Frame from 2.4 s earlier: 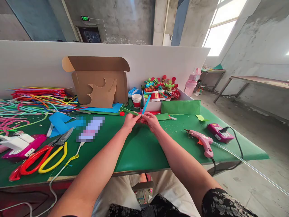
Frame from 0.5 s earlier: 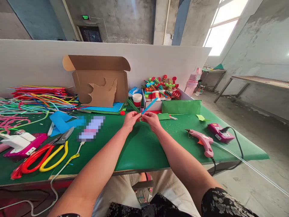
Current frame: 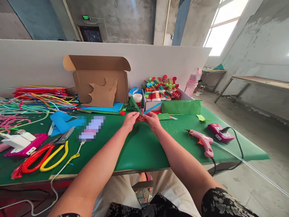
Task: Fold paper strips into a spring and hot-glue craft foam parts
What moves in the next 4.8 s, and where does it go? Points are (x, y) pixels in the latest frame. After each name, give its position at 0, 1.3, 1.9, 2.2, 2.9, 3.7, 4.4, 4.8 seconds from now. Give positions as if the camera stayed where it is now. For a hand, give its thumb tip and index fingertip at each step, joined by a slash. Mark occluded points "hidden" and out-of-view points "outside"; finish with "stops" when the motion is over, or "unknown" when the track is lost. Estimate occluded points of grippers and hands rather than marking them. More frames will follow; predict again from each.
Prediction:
right hand: (140, 114)/(144, 115) (139, 114)/(143, 115) (139, 114)/(144, 115) (139, 114)/(144, 115) (141, 114)/(144, 114) (141, 112)/(143, 114) (141, 113)/(142, 114) (145, 111)/(146, 113)

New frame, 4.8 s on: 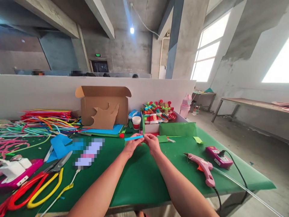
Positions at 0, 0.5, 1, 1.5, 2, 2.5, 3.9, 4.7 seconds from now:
left hand: (144, 138)/(143, 137) (144, 138)/(140, 140) (142, 135)/(139, 138) (143, 133)/(140, 137) (140, 135)/(139, 136) (140, 134)/(138, 138) stops

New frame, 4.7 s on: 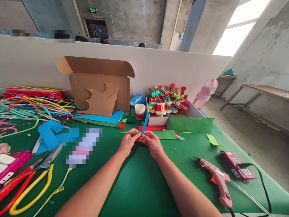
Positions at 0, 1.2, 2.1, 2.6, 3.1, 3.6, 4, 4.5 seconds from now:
blue and green paper strip spring: (142, 133) (140, 138) (138, 140) (145, 133) (142, 133) (141, 133) (142, 134) (144, 135)
right hand: (142, 134)/(142, 134) (139, 139)/(140, 137) (136, 142)/(136, 141) (143, 133)/(144, 132) (141, 135)/(141, 134) (141, 134)/(142, 134) (141, 134)/(143, 134) (142, 135)/(144, 136)

